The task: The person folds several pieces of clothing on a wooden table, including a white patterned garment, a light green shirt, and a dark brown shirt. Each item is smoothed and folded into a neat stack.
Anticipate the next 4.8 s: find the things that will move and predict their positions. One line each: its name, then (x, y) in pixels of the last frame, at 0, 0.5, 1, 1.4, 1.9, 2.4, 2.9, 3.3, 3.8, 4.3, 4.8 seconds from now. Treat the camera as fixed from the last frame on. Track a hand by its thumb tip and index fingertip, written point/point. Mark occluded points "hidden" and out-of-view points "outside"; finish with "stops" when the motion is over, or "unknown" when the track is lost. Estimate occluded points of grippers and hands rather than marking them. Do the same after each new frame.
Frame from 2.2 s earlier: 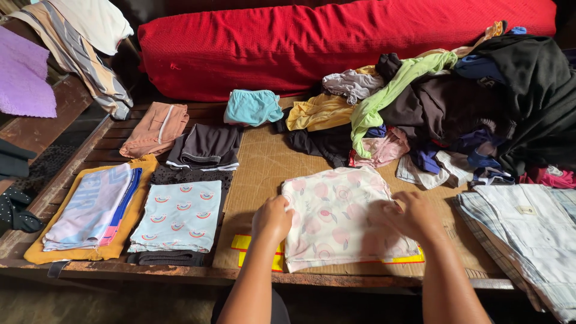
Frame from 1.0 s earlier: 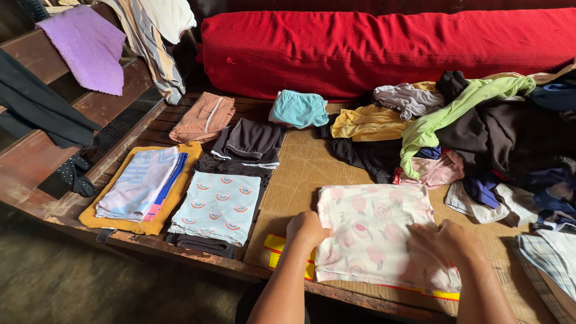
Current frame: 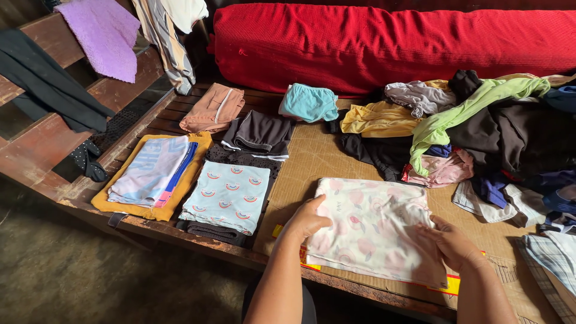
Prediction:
white garment with pink pattern: (374, 229) (360, 227) (367, 229) (361, 227) (360, 228) (390, 231) (399, 232) (395, 228) (391, 229) (378, 233) (332, 208)
left hand: (328, 224)/(324, 197) (322, 223)/(318, 191) (335, 220)/(332, 186) (326, 219)/(324, 188) (329, 218)/(326, 186) (412, 236)/(402, 196) (416, 272)/(409, 241) (416, 277)/(409, 241) (405, 265)/(393, 237) (382, 244)/(370, 230) (330, 219)/(315, 202)
right hand: (423, 228)/(429, 218) (386, 220)/(408, 194) (346, 231)/(351, 208) (379, 200)/(382, 199) (374, 205)/(373, 187) (399, 212)/(392, 211) (426, 217)/(434, 194) (370, 220)/(365, 203) (391, 205)/(404, 188) (391, 220)/(411, 207) (342, 200)/(356, 191)

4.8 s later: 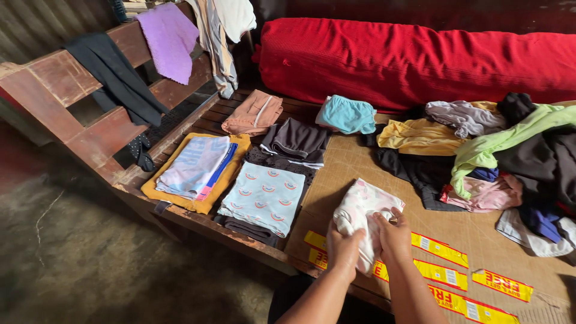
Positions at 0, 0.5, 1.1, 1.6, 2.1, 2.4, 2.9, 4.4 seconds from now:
white garment with pink pattern: (366, 221) (289, 159) (233, 115) (233, 96) (250, 86) (249, 108) stops
left hand: (365, 231)/(350, 213) (281, 151)/(277, 142) (221, 107)/(218, 102) (222, 86)/(219, 83) (239, 90)/(233, 88) (240, 114)/(226, 115) (280, 115)/(259, 96) (438, 212)/(424, 189)
right hand: (375, 214)/(390, 207) (323, 163)/(307, 163) (267, 128)/(279, 112) (260, 132)/(266, 116) (270, 143)/(273, 129) (275, 148)/(279, 133) (308, 156)/(314, 133) (438, 205)/(440, 192)

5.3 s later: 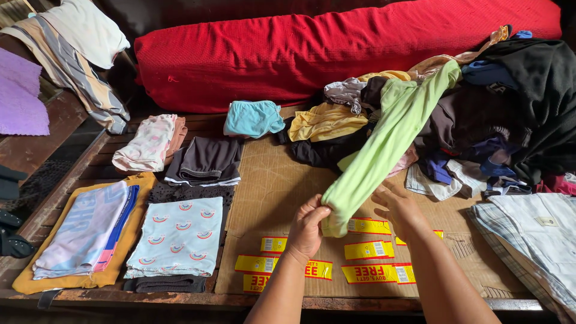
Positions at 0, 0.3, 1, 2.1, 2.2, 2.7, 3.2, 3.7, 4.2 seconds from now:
light green shirt: (389, 144) (381, 144) (370, 162) (364, 161) (364, 162) (366, 158) (367, 157) (363, 157) (346, 187)
left hand: (327, 207)/(333, 203) (316, 207)/(321, 190) (277, 209)/(288, 184) (237, 193)/(234, 184) (237, 194)/(233, 185) (242, 198)/(233, 185) (240, 195)/(239, 190) (235, 200)/(227, 194) (227, 195)/(215, 185)
right hand: (378, 191)/(377, 182) (350, 210)/(362, 186) (351, 201)/(343, 196) (388, 192)/(379, 173) (390, 194)/(384, 173) (421, 187)/(416, 173) (438, 180)/(435, 174) (429, 181)/(428, 168) (380, 259)/(371, 252)

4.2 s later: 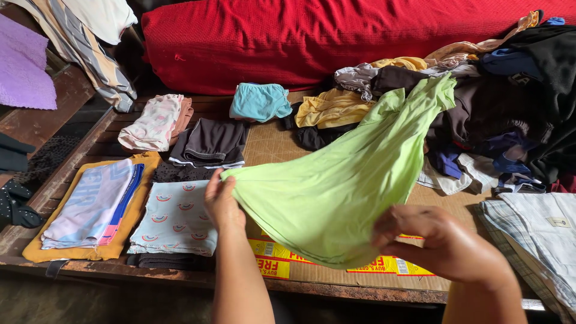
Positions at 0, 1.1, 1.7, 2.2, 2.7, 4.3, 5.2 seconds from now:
light green shirt: (356, 176) (380, 152) (385, 154) (390, 161) (397, 137) (365, 96) (377, 172)
left hand: (233, 177)/(221, 166) (340, 206)/(338, 201) (314, 223)/(313, 224) (287, 189)/(284, 182) (257, 104)/(263, 98) unknown
right hand: (386, 251)/(377, 244) (355, 199)/(353, 191) (398, 184)/(403, 174) (413, 174)/(411, 161) (485, 104)/(492, 84) outside (524, 26)/(535, 7)

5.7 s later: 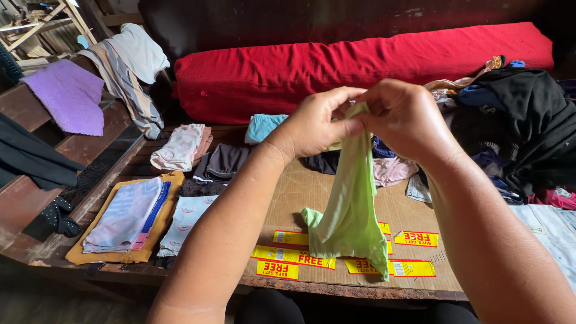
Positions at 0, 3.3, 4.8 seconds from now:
light green shirt: (353, 193) (287, 146) (292, 168)
left hand: (363, 129)/(373, 97) (231, 18)/(222, 3) (177, 77)/(181, 75)
right hand: (359, 122)/(361, 107) (376, 214)/(382, 212) (415, 197)/(417, 184)

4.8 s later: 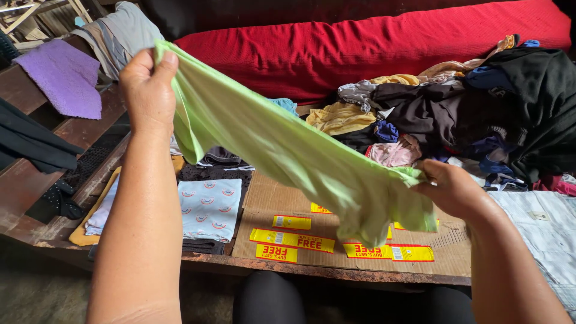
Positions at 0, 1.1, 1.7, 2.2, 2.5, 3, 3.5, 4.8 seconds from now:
light green shirt: (292, 151) (346, 193) (339, 145) (326, 211) (320, 212) (324, 208) (321, 208) (345, 211)
left hand: (172, 53)/(177, 52) (213, 138)/(215, 136) (220, 148)/(224, 139) (320, 246)/(322, 216) (377, 259)/(380, 250) (377, 236)/(373, 223) (397, 241)/(398, 221) (323, 201)/(308, 187)
right hand: (418, 183)/(421, 169) (450, 190)/(465, 173) (451, 166)/(462, 161) (389, 256)/(390, 244) (402, 269)/(399, 250) (427, 241)/(425, 238) (428, 206)/(436, 208) (370, 210)/(372, 195)

